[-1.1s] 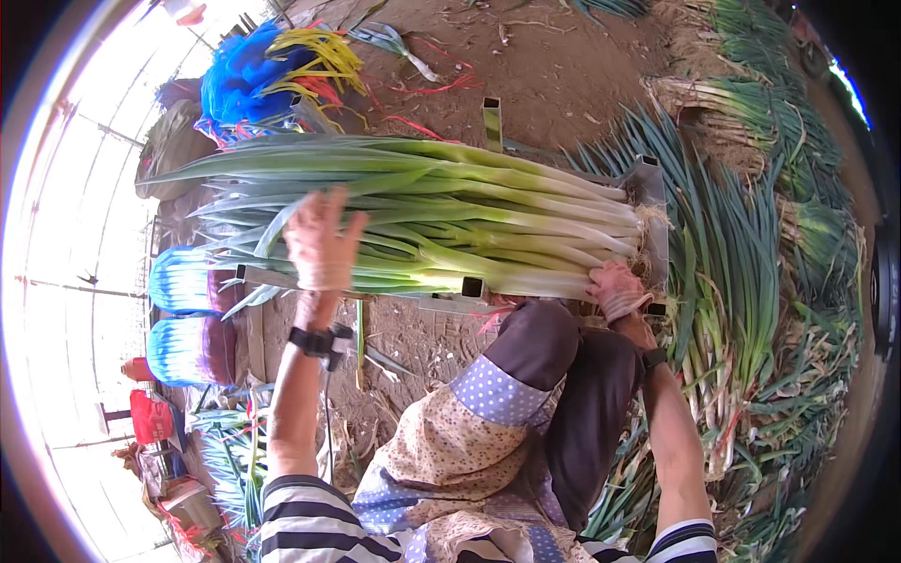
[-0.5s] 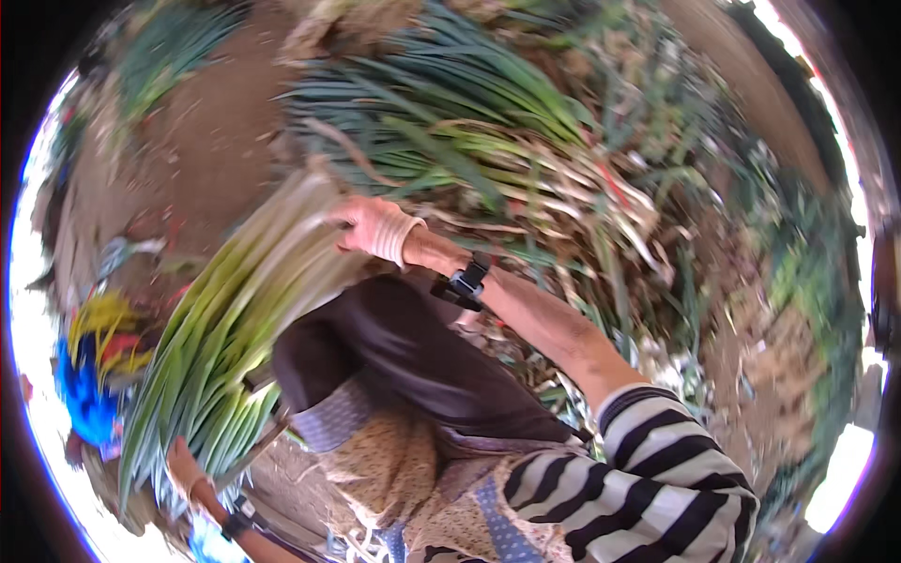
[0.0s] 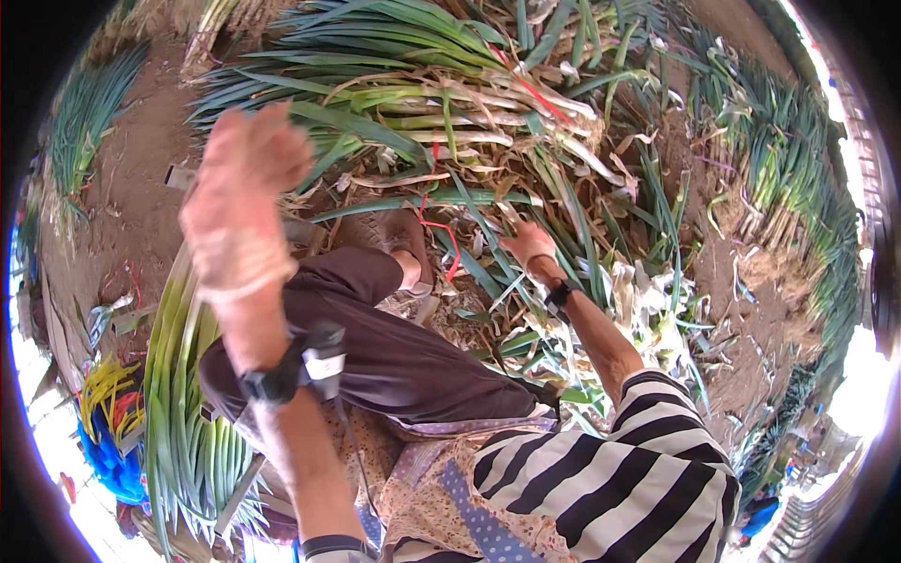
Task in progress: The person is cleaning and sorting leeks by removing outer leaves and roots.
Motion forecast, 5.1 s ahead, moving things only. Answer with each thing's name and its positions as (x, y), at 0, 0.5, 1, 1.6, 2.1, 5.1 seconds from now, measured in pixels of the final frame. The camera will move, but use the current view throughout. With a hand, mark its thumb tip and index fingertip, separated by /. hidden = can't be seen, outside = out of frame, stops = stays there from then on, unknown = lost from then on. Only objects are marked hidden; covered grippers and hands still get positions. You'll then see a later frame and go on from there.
large leek with green leaves: hidden hidden (439, 126) (395, 134) (580, 149) (466, 175)
clump of loose leek leaves and peelings: (566, 239) (627, 288) (643, 262) hidden hidden hidden
left hand: (252, 139)/(289, 113) (321, 84)/(355, 89) (356, 60)/(393, 69) (327, 63)/(366, 66) (495, 60)/(519, 94) (411, 66)/(474, 50)
right hand: (511, 242)/(521, 230) (610, 331)/(616, 322) (531, 180)/(536, 173) (492, 169)/(500, 168) (789, 246)/(801, 221) (608, 160)/(587, 144)

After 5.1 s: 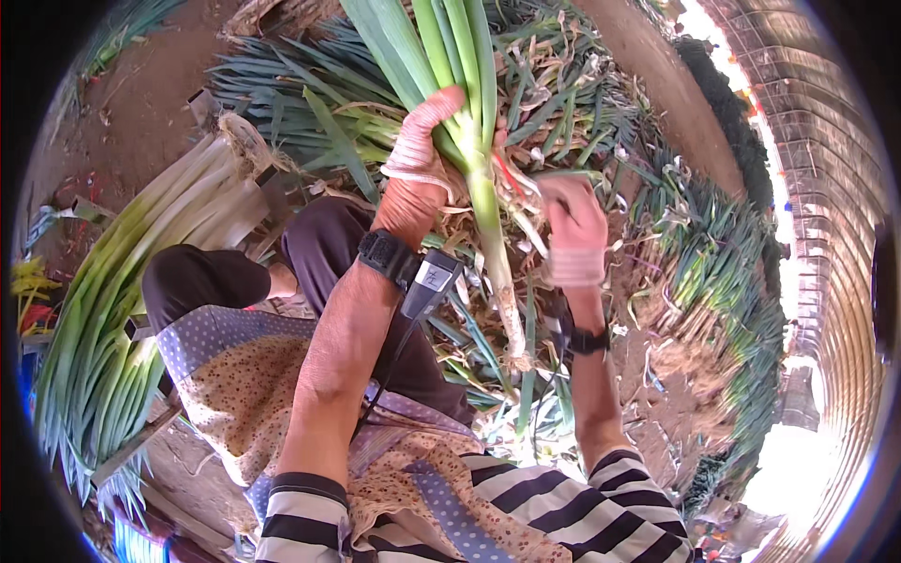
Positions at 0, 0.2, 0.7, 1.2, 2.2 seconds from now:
left hand: (453, 89)/(487, 97) (466, 106)/(475, 101) (471, 114)/(478, 114) (447, 103)/(441, 92) (464, 86)/(493, 96)
right hand: (550, 204)/(539, 186) (489, 184)/(477, 175) (478, 208)/(504, 179) (459, 349)/(462, 347) (508, 214)/(513, 184)

